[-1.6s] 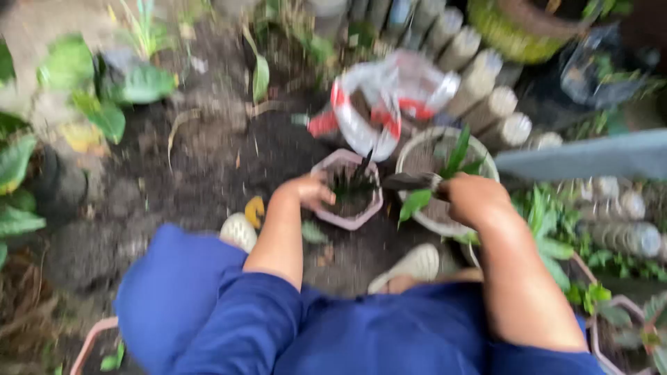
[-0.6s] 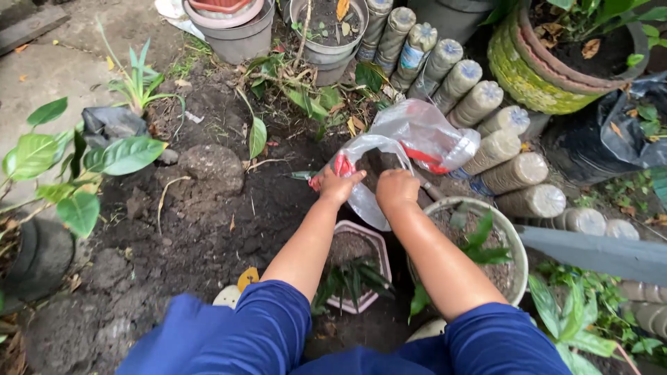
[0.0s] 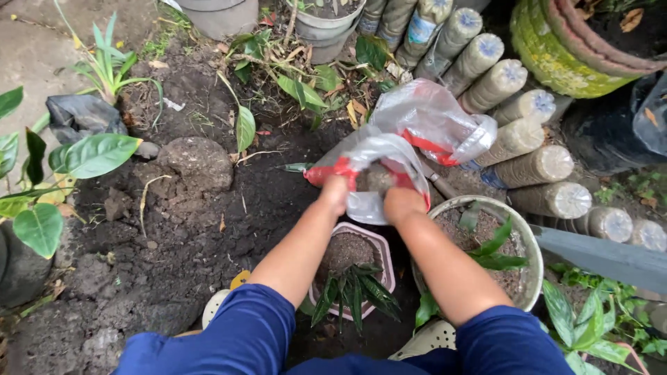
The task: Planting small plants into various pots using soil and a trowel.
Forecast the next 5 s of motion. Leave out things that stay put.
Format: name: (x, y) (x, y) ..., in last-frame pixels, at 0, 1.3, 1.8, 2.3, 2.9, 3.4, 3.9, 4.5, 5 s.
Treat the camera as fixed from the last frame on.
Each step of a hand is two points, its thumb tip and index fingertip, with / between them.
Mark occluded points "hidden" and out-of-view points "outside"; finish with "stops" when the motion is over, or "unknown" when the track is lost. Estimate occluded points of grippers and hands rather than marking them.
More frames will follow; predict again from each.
metal garden trowel: (379, 180) (381, 162) (375, 174) (400, 194) (359, 217) (352, 230) (377, 261) (392, 282) (413, 315)
clear and red plastic bag of soil: (370, 172) (361, 167) (348, 184) stops
left hand: (350, 165)/(359, 163) (317, 146)/(309, 143) (290, 239)/(296, 242) (347, 324)/(324, 254) (334, 283)/(341, 259) (323, 259)/(332, 242) (335, 248)/(332, 226) (339, 276)/(335, 225) (345, 269)/(329, 229)
right hand: (392, 200)/(394, 201) (401, 184)/(396, 175) (397, 195)/(396, 184) (433, 224)/(428, 208) (402, 241)/(391, 223) (390, 240)/(370, 232) (404, 282)/(408, 273) (423, 316)/(422, 305) (466, 364)/(459, 342)

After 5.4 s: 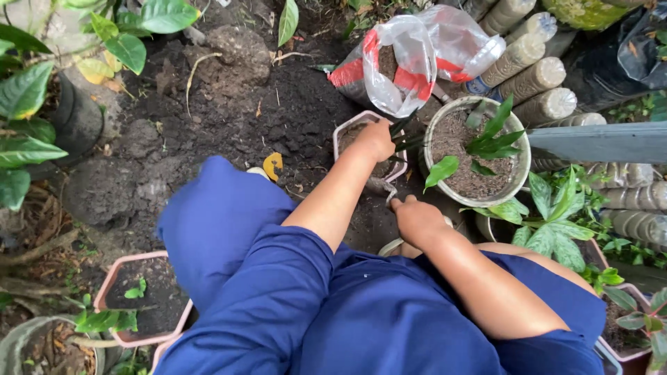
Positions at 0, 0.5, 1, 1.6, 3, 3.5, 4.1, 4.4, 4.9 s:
metal garden trowel: (381, 187) (366, 174) (395, 176) (437, 131) (431, 156) (403, 174) (504, 107) (414, 88) (346, 96)
left hand: (389, 145)/(385, 127) (386, 119)/(384, 105) (340, 131)/(341, 120) (374, 163)/(362, 137) (341, 170)/(330, 144) (351, 179)/(339, 151) (324, 142)/(319, 148) (302, 139)/(298, 131) (257, 114)/(259, 111)
right hand: (406, 217)/(396, 205) (385, 207)/(382, 193) (421, 200)/(420, 198) (475, 154)/(460, 146) (471, 176)/(469, 171) (417, 194)/(415, 194) (532, 148)/(533, 137) (452, 115)/(449, 109) (362, 103)/(365, 106)

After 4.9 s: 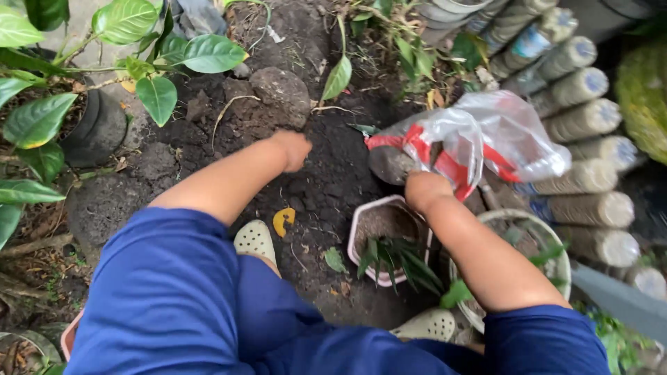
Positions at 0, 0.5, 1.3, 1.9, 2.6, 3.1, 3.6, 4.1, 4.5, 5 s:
metal garden trowel: (398, 167) (376, 156) (354, 163) (406, 188) (411, 196) (425, 200) (393, 153) (332, 158) (349, 143) (455, 205)
left hand: (296, 163)/(300, 156) (257, 216)/(261, 203) (279, 216)/(285, 207) (370, 174)/(383, 163) (363, 164)/(373, 160) (288, 159)/(301, 136) (271, 182)/(275, 165) (264, 183)/(269, 169) (270, 163)/(273, 156) (362, 200)/(379, 178)
right hand: (415, 182)/(416, 182) (389, 172)/(387, 161) (377, 182)/(375, 173) (432, 214)/(428, 203) (450, 225)/(443, 212) (470, 232)/(455, 213) (419, 175)/(422, 171) (356, 166)/(352, 160) (385, 163)/(380, 153) (491, 240)/(490, 230)

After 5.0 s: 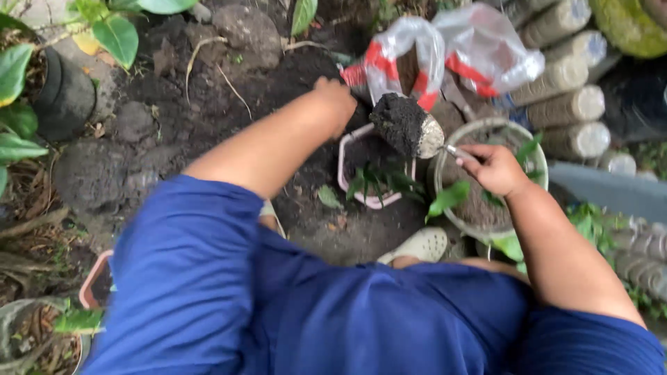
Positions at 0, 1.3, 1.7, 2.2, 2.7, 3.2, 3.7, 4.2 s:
metal garden trowel: (422, 133) (415, 202) (426, 197) (414, 204) (414, 194) (427, 145) (421, 162) (464, 152)
left hand: (330, 138)/(344, 115) (391, 168)/(379, 137) (312, 145)/(312, 145) (339, 180)/(330, 157) (354, 175)/(353, 166) (359, 185)/(360, 156) (365, 179)/(352, 138) (351, 179)/(340, 178)
right hand: (458, 161)/(457, 153) (444, 227)/(446, 220) (460, 223)/(455, 218) (448, 234)/(443, 223) (438, 219)/(430, 210) (463, 186)/(449, 162) (445, 194)/(439, 184) (485, 199)/(476, 184)

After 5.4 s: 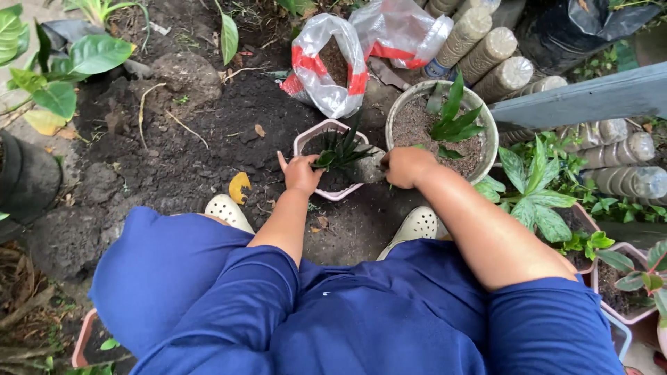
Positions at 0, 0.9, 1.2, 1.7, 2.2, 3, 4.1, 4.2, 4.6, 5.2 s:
metal garden trowel: (370, 165) (381, 165) (361, 179) (439, 122) (443, 24) (477, 25) outside (407, 8) (268, 57) (255, 117)
clear and red plastic bag of soil: (327, 65) (327, 65) (327, 65) (327, 65) (327, 65) (340, 68) outside (251, 67) (216, 137) (210, 129)
left hand: (323, 170)/(319, 158) (282, 169)/(274, 163) (294, 181)/(289, 175) (287, 177)/(280, 170) (286, 91)/(276, 86) (324, 58)/(327, 62) outside (229, 50)/(233, 54) (189, 115)/(207, 131) (192, 115)/(211, 129)
right hand: (391, 175)/(381, 163) (419, 170)/(420, 167) (396, 179)/(395, 177) (504, 156)/(479, 139) (440, 83)/(442, 86) (447, 55)/(452, 58) (433, 53)/(440, 46) (399, 91)/(407, 81) (255, 118)/(264, 113) (224, 132)/(243, 98)

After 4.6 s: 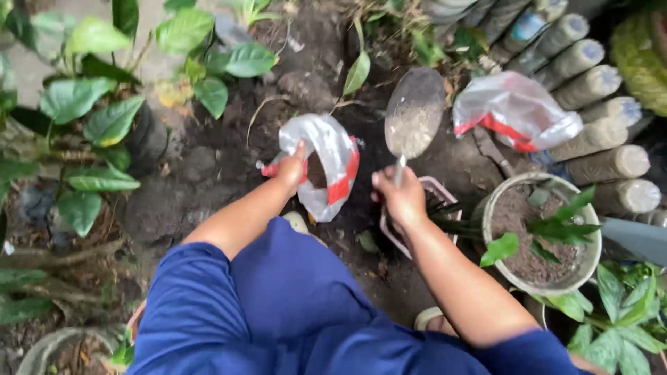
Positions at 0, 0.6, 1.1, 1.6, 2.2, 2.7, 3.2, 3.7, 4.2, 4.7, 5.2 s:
metal garden trowel: (412, 125) (371, 169) (371, 169) (371, 169) (371, 169) (371, 169) (375, 176) (374, 181) (374, 179) (369, 129) (346, 163)
clear and red plastic bag of soil: (317, 167) (317, 161) (315, 165) (322, 165) (319, 160) (314, 158) (314, 157) (316, 159) (318, 158) (316, 159) (332, 161)
left hand: (299, 139)/(305, 154) (302, 140)/(309, 153) (279, 156)/(274, 155) (297, 153)/(300, 150) (301, 136)/(299, 136) (295, 184)/(305, 137) (291, 147)/(258, 123) (294, 156)/(267, 142) (293, 155)/(269, 143) (289, 156)/(270, 143) (311, 154)/(314, 139)
right hand: (376, 176)/(385, 173) (327, 165)/(355, 139) (367, 139)/(349, 151) (360, 145)/(355, 154) (363, 145)/(354, 145) (335, 179)/(338, 142) (356, 212)/(370, 211) (355, 200)/(353, 203) (346, 196)/(344, 197) (378, 176)/(381, 171) (372, 176)/(372, 175)

